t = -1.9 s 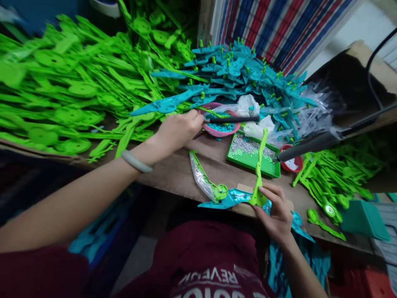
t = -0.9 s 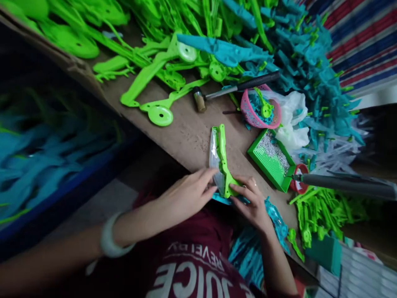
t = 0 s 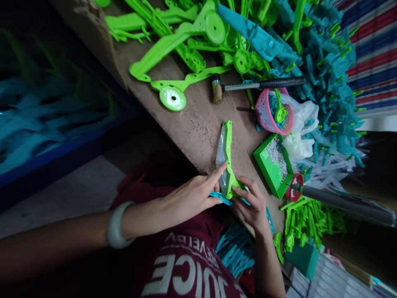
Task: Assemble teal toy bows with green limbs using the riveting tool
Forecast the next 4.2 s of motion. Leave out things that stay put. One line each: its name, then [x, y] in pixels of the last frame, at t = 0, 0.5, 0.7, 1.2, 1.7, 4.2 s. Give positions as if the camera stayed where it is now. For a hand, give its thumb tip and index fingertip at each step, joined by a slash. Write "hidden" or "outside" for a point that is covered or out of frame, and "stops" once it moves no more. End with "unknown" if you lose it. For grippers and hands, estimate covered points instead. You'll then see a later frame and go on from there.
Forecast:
green limb cover half: [229, 161] [226, 156] [227, 157] [225, 157] [237, 158] [236, 158]
gray electric riveting driver: [347, 204] [347, 204] [347, 204] [347, 204] [347, 204] [327, 222]
left hand: [219, 196]/[228, 163] [218, 192]/[233, 184] [221, 194]/[235, 185] [222, 196]/[235, 185] [233, 203]/[247, 189] [232, 194]/[244, 192]
right hand: [234, 199]/[230, 189] [233, 203]/[226, 190] [274, 192]/[262, 199] [260, 104]/[246, 133] [334, 207]/[307, 197] [273, 179]/[278, 171]

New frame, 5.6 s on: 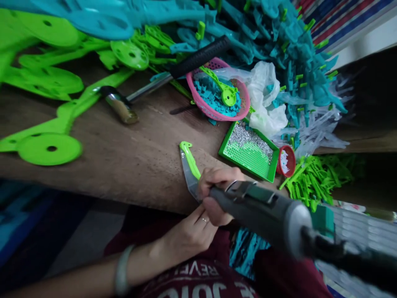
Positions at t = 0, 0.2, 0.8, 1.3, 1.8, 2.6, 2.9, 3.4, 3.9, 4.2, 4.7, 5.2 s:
teal toy bow body: [243, 209] [243, 209] [243, 209] [243, 209] [243, 209] [233, 185] [224, 187] [221, 189] [232, 186] stops
green limb cover half: [194, 167] [194, 170] [198, 173] [196, 175] [197, 177] [186, 149] [161, 136] [168, 135] hidden hidden hidden [177, 143]
gray electric riveting driver: hidden [281, 227] [290, 141] [260, 119] [318, 120] [346, 149] stops
green limb half with round hub: [293, 224] [293, 224] [293, 224] [293, 224] [293, 224] [293, 224] [293, 224] [293, 224] [293, 224] [287, 232] [294, 265] [267, 227]
left hand: [213, 225]/[222, 217] [211, 223]/[222, 211] [217, 219]/[226, 201] [217, 220]/[225, 204] [210, 216]/[221, 202] [251, 214]/[260, 200] [226, 187]/[232, 173] [217, 198]/[232, 176] unknown

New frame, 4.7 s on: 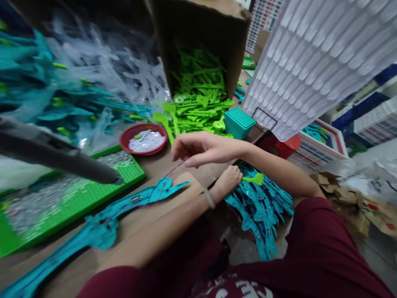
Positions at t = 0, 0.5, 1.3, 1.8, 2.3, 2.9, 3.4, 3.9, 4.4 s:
green limb half with round hub: [251, 179] [99, 258] hidden hidden [136, 241] outside [25, 293] outside outside
left hand: [245, 183]/[243, 178] outside/[102, 293] unknown
right hand: [184, 167]/[175, 164] [164, 180]/[161, 184] unknown

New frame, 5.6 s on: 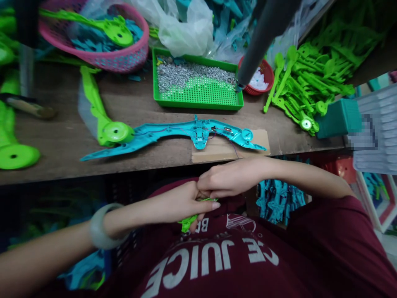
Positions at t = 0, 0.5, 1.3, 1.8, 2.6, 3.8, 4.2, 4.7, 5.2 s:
green limb half with round hub: [196, 212] [206, 184] [194, 147] [210, 157] [213, 164] [225, 155] [225, 162] [228, 159] [229, 157]
left hand: [222, 206]/[204, 222] [218, 180]/[213, 195] [206, 157]/[210, 160] [218, 173]/[221, 169] [218, 167]/[225, 176] [229, 159]/[236, 155] [233, 157]/[231, 168] [228, 161]/[226, 170] [224, 164]/[226, 170]
right hand: [210, 198]/[210, 201] [220, 173]/[210, 158] [230, 157]/[226, 145] [225, 145]/[227, 147] [235, 138]/[234, 146] [245, 144]/[243, 153] [240, 148]/[232, 151] [241, 151]/[237, 153] [238, 156]/[230, 156]

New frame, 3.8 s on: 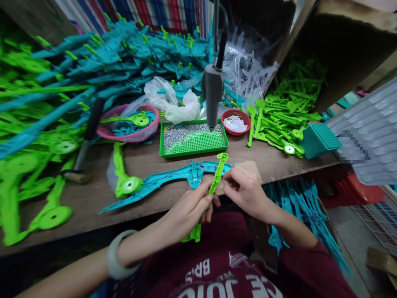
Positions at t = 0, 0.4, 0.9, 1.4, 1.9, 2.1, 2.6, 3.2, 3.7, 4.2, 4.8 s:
green limb half with round hub: [211, 192] [212, 198] [217, 194] [220, 192] [218, 189] [217, 190] [218, 188] [222, 191] [325, 144] [247, 163] [241, 169]
left hand: [214, 195]/[223, 190] [220, 192]/[220, 203] [219, 196]/[219, 205] [218, 199]/[222, 205] [214, 200]/[218, 203] [213, 201]/[219, 204] [216, 201]/[221, 205] [224, 200]/[224, 211] [235, 156]/[252, 151] [221, 174]/[219, 179] [230, 190]/[229, 199]
right hand: [226, 180]/[226, 188] [222, 184]/[215, 188] [225, 185]/[222, 188] [224, 191]/[217, 192] [219, 190]/[215, 195] [220, 193]/[212, 194] [220, 189]/[215, 190] [222, 187]/[224, 179] [334, 148]/[338, 142] [257, 148]/[262, 151] [251, 155]/[257, 158]

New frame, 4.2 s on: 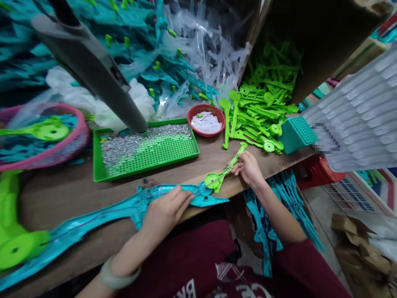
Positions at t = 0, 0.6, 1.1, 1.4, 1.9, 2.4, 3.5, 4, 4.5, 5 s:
green limb half with round hub: [225, 171] [218, 179] [213, 187] [214, 188] [213, 187] [214, 186] [212, 187] [214, 187] [215, 186] [217, 185]
left hand: [191, 195]/[191, 199] [202, 219]/[202, 232] [196, 206]/[198, 203] [194, 206]/[197, 207] [193, 202]/[193, 206] [194, 198]/[192, 205] [183, 201]/[181, 208] [185, 197]/[180, 204] [182, 197]/[176, 205] [181, 200]/[177, 207]
right hand: [235, 153]/[241, 155] [228, 161]/[236, 163] [226, 170]/[229, 166] [215, 192]/[215, 194] [210, 190]/[214, 195] [206, 199]/[206, 198] [201, 201]/[206, 201] [196, 199]/[200, 201] [198, 201]/[193, 199] [192, 206]/[187, 203]

